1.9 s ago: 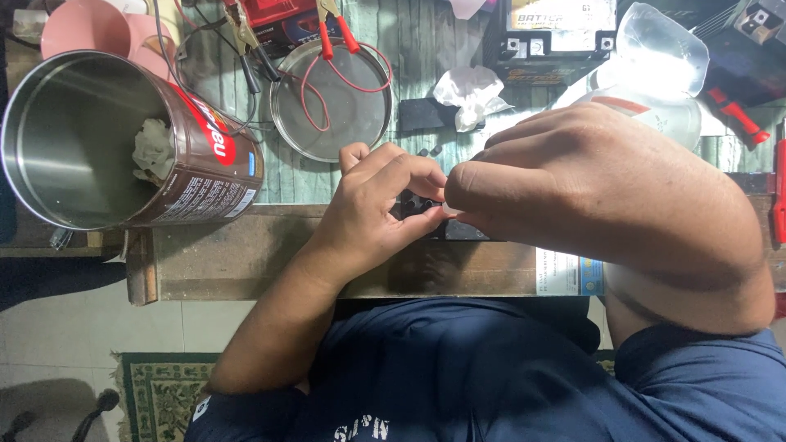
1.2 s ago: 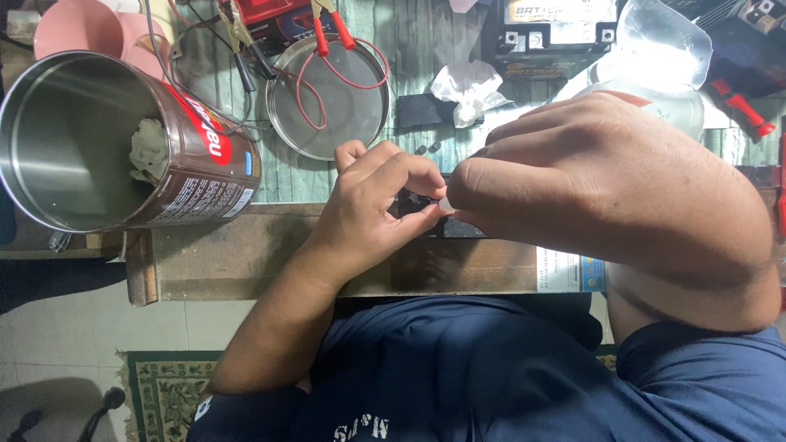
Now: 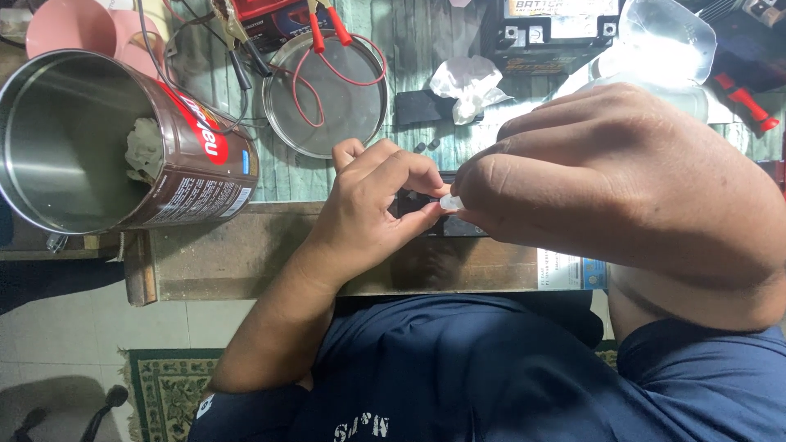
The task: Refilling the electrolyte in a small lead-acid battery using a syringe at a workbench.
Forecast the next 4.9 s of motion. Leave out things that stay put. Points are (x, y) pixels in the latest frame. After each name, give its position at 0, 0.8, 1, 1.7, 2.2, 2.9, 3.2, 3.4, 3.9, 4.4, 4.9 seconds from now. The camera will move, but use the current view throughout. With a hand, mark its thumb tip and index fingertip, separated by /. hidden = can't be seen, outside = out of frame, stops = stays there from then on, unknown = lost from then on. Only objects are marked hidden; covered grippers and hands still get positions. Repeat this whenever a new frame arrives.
clear plastic syringe: (451, 203) (453, 202) (452, 202) (456, 201) (455, 197) (628, 99) (713, 63) (706, 53) (701, 64) (720, 64) (710, 60)
left hand: (444, 198)/(437, 186) (445, 201)/(436, 185) (446, 200)/(435, 184) (449, 205)/(436, 186) (449, 208)/(444, 154) (612, 145)/(623, 112) (718, 112)/(743, 58) (716, 96)/(730, 67) (703, 89)/(692, 91) (712, 96)/(712, 87) (747, 102)/(742, 79)
right hand: (477, 183)/(509, 210) (497, 213)/(482, 211) (490, 218)/(477, 211) (540, 179)/(520, 177) (564, 147)/(558, 139) (736, 90)/(749, 102) (781, 61)/outside (753, 29)/(760, 37) (733, 68)/(746, 38) (737, 86)/(758, 47) (713, 85)/(711, 65)

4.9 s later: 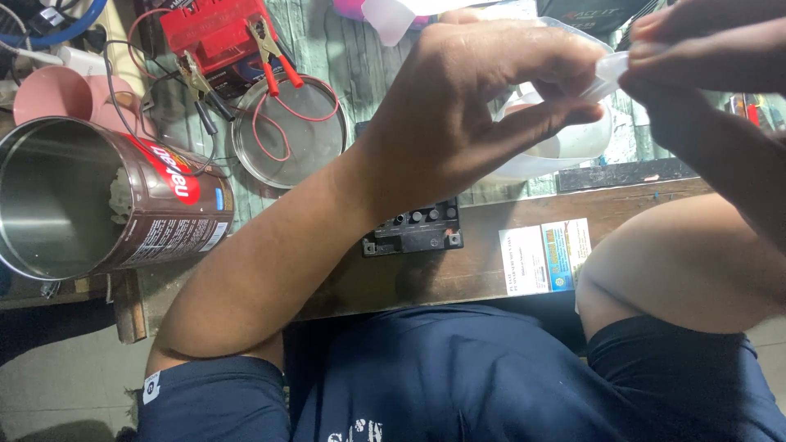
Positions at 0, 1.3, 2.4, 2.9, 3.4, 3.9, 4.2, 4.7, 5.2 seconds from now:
clear plastic syringe: (609, 70) (440, 200) (388, 210) stops
left hand: (604, 109)/(594, 91) (436, 205)/(437, 191) (402, 219)/(402, 209) (400, 223)/(405, 207) (404, 221)/(405, 199) (404, 219)/(403, 200) (404, 219)/(405, 205) (400, 219)/(400, 211) (404, 219)/(399, 210)
right hand: (636, 87)/(631, 70) (652, 130)/(661, 110) (414, 191)/(435, 213) (431, 175)/(438, 213) (430, 181)/(443, 217) (414, 199)/(435, 211) (439, 172)/(444, 209) (417, 172)/(443, 208) (416, 173)/(445, 203)

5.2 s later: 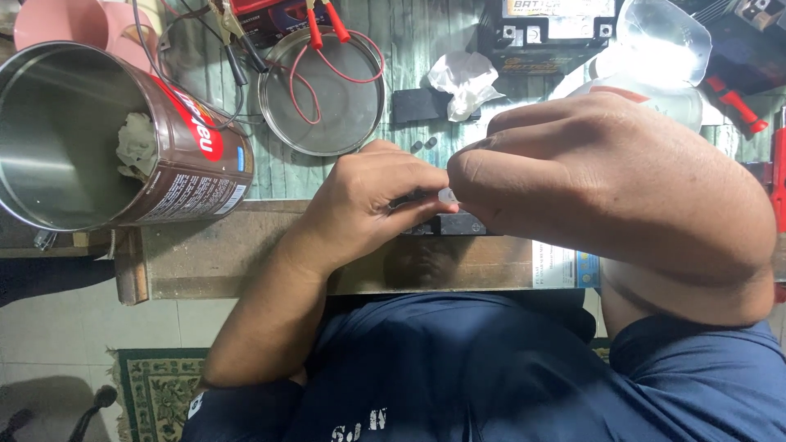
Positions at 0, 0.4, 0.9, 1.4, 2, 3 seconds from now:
clear plastic syringe: (447, 195) (446, 197) (449, 199) (451, 198) (454, 196) (454, 178)
left hand: (453, 209)/(448, 198) (444, 203)/(446, 191) (446, 203)/(448, 193) (445, 207)/(451, 191) (453, 210)/(456, 191) (437, 193)/(459, 180)
right hand: (487, 161)/(523, 197) (493, 162)/(523, 201) (475, 180)/(505, 203) (468, 210)/(483, 198) (473, 216)/(505, 203) (559, 182)/(583, 147)

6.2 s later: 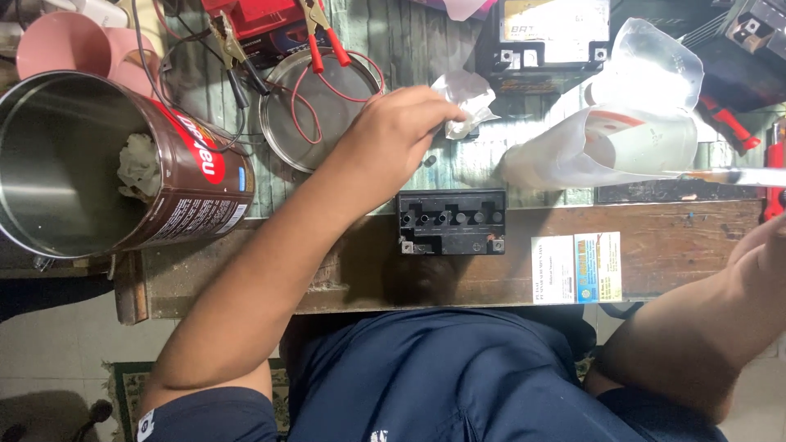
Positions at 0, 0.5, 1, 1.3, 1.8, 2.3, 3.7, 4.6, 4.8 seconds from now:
clear plastic syringe: hidden (777, 170) outside outside outside outside hidden hidden hidden
crumpled white tissue: (465, 101) (471, 115) (443, 190) (438, 199) (441, 206) (440, 203) stops
small black lead-acid battery: (452, 222) (452, 222) (452, 222) (452, 222) (452, 222) (452, 222) (428, 235) (431, 222) (433, 223)
left hand: (424, 129)/(458, 121) (456, 123)/(463, 120) (426, 214)/(449, 202) (419, 240)/(436, 220) (428, 223)/(424, 229) (415, 235)/(437, 223) (426, 253)/(422, 210) (434, 263)/(402, 153) (434, 264)/(403, 154)

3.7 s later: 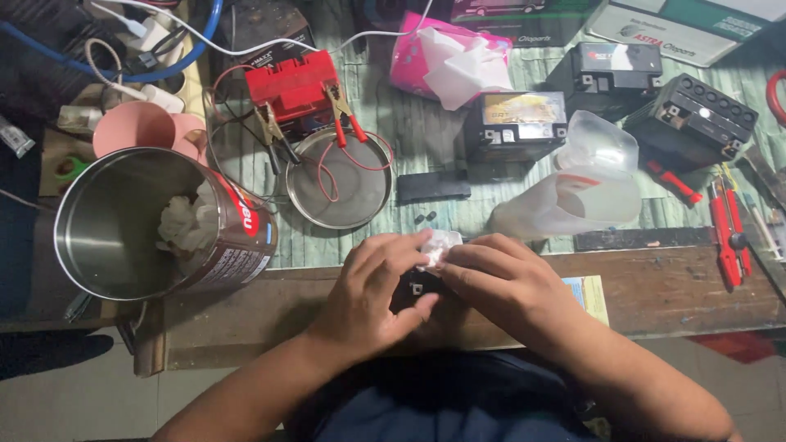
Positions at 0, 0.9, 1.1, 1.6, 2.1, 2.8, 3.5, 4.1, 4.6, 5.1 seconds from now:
small black lead-acid battery: (430, 282) (436, 272) (439, 272) (442, 274) (443, 273) (455, 272) stops
left hand: (430, 297)/(426, 258) (437, 306)/(407, 212) (437, 308)/(408, 212) (435, 310)/(411, 211) (436, 312)/(411, 211) (336, 253)/(331, 252) (372, 313)/(376, 300) (372, 299)/(376, 297) (366, 301)/(361, 297) (362, 305)/(367, 302)
right hand: (454, 277)/(440, 271) (452, 274)/(444, 269) (455, 280)/(441, 268) (454, 279)/(440, 275) (447, 270)/(456, 271) (374, 139)/(381, 146) (341, 128)/(384, 150) (342, 126)/(387, 146) (286, 145)/(350, 126) (270, 164)/(320, 170)

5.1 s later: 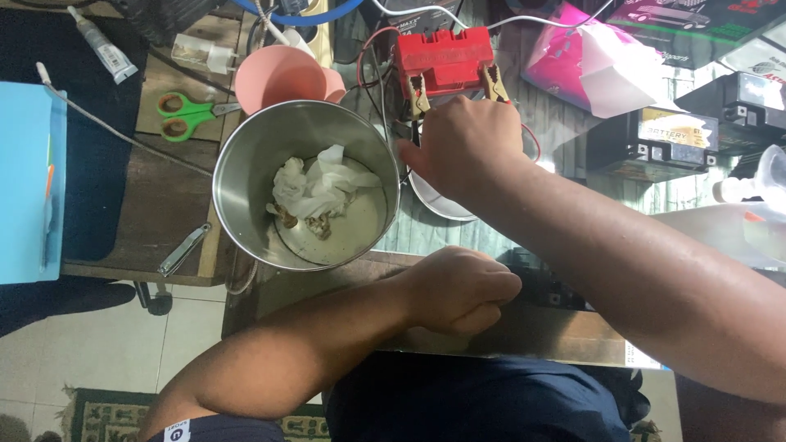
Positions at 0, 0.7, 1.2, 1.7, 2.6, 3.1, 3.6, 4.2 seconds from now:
left hand: (494, 306)/(495, 303) (493, 302)/(491, 302) (488, 300)/(482, 296) (492, 302)/(487, 300) (492, 301)/(489, 298) (479, 299)/(469, 294) (504, 274)/(502, 274) (526, 317)/(553, 247)
right hand: (403, 141)/(452, 156) (422, 127)/(456, 144) (408, 129)/(457, 147) (413, 129)/(455, 146) (407, 127)/(451, 145) (535, 227)/(542, 242) (735, 362)/(731, 340) outside

